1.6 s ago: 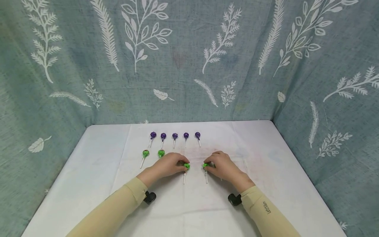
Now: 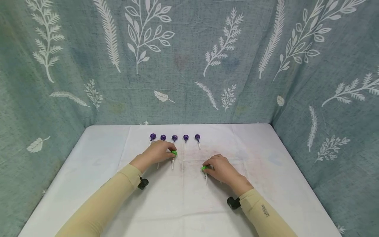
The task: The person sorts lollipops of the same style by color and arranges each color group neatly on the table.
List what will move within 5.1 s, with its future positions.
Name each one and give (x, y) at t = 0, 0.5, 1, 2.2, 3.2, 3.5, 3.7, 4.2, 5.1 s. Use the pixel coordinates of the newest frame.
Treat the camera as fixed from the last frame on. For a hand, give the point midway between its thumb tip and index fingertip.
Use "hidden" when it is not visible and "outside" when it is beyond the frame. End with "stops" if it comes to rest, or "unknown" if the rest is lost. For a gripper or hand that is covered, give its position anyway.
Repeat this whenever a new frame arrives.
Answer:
green lollipop: (204, 170) (204, 169) (196, 163) (185, 154) stops
right hand: (196, 168) (195, 168) (188, 161) (176, 153) (187, 151) (199, 157) (204, 161) (208, 166) (204, 162)

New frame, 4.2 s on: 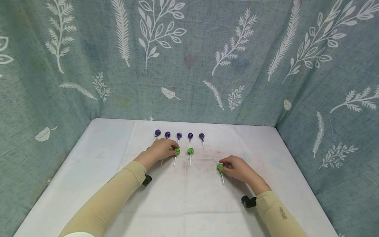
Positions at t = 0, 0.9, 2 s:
green lollipop: (220, 169) (217, 164) (204, 154)
right hand: (212, 165) (208, 161) (196, 151)

